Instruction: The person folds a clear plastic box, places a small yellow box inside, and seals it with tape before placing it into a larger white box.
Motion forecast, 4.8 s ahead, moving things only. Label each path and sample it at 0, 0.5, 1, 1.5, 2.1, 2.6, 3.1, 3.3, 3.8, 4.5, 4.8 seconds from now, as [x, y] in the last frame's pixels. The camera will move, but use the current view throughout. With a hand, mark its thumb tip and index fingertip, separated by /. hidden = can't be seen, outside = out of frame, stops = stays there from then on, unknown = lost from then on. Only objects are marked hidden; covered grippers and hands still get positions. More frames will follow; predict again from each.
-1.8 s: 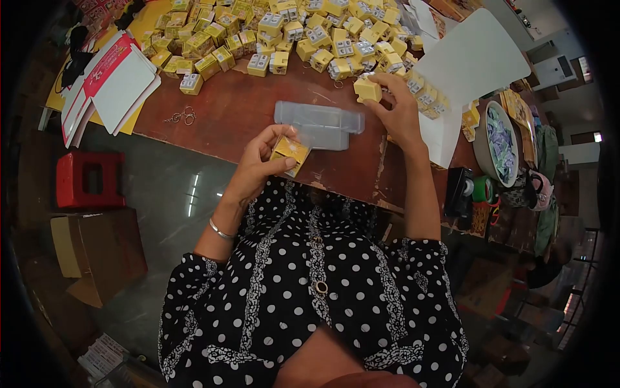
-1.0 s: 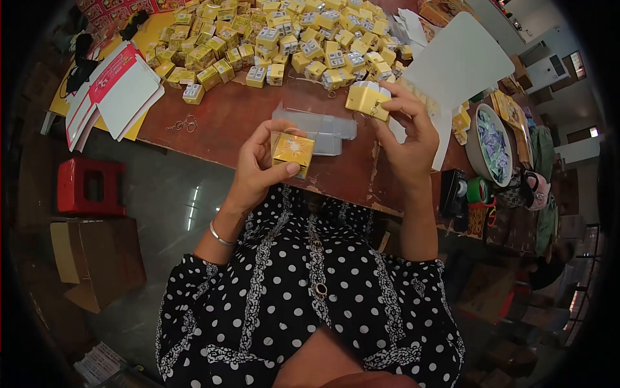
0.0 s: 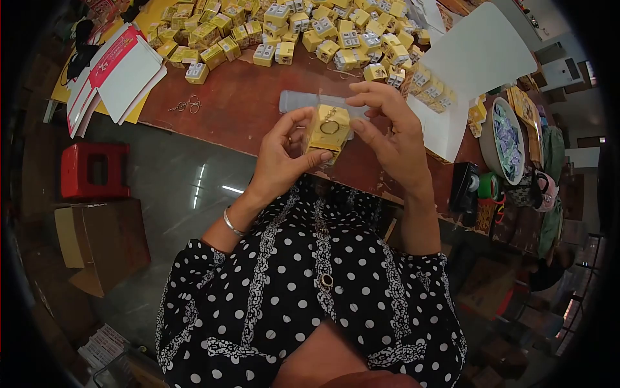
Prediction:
clear plastic box with yellow insert: [323, 147] [329, 151] [328, 164] [326, 162] [328, 165] [332, 169] [343, 163] [363, 172] [377, 181] [382, 186] [386, 188]
small yellow box with keyring: [330, 127] [332, 136] [330, 151] [329, 152] [332, 156] [337, 160] [346, 153] [365, 165] [379, 175] [384, 180] [388, 181]
left hand: [330, 155]/[317, 112] [334, 161]/[324, 109] [323, 157]/[320, 131] [328, 158]/[324, 131] [331, 156]/[331, 131] [337, 155]/[340, 137] [343, 151]/[341, 138] [359, 169]/[361, 159] [373, 174]/[373, 167] [379, 178]/[379, 170] [382, 180]/[382, 171]
right hand: [354, 124]/[354, 102] [340, 147]/[343, 107] [338, 150]/[342, 131] [337, 152]/[343, 138] [342, 142]/[344, 141] [345, 149]/[349, 145] [357, 157]/[357, 139] [396, 165]/[400, 147] [471, 201]/[467, 204] [468, 215]/[465, 214] [466, 215]/[464, 214]

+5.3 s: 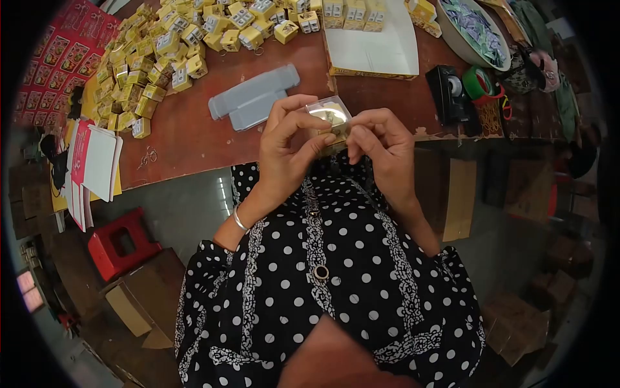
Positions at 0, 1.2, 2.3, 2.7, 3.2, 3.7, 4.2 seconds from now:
clear plastic box with yellow insert: [330, 124] [327, 129] [344, 137] [343, 136] [345, 133] [332, 115] [326, 114]
left hand: [326, 139]/[323, 124] [323, 132]/[318, 119] [337, 159]/[334, 124] [336, 157]/[333, 124] [338, 157]/[335, 122] [331, 143]/[315, 107] [330, 137]/[310, 102]
right hand: [356, 128]/[352, 125] [332, 139]/[328, 99] [464, 110]/[462, 114] [475, 112]/[470, 112] [465, 124]/[463, 125] [479, 116]/[477, 117] [355, 123]/[351, 116]

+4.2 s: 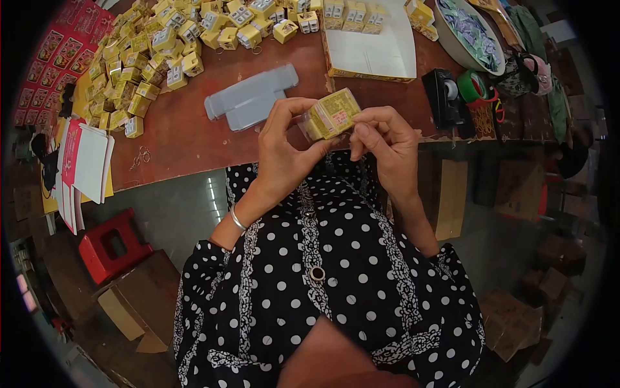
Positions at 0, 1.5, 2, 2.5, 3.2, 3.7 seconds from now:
clear plastic box with yellow insert: [329, 116] [354, 126] [405, 25] [401, 13] [393, 17] [390, 18]
small yellow box with keyring: hidden [346, 117] [409, 19] [402, 11] [394, 14] [390, 14]
left hand: [332, 140]/[314, 104] [338, 145]/[360, 142] [293, 131]/[299, 112] [341, 79]/[350, 61] [322, 73]/[322, 73] [320, 73]/[320, 73]
right hand: [360, 126]/[356, 119] [365, 106]/[343, 110] [405, 35]/[422, 25] [406, 26]/[414, 12] [405, 29]/[407, 7] [389, 24]/[391, 10]

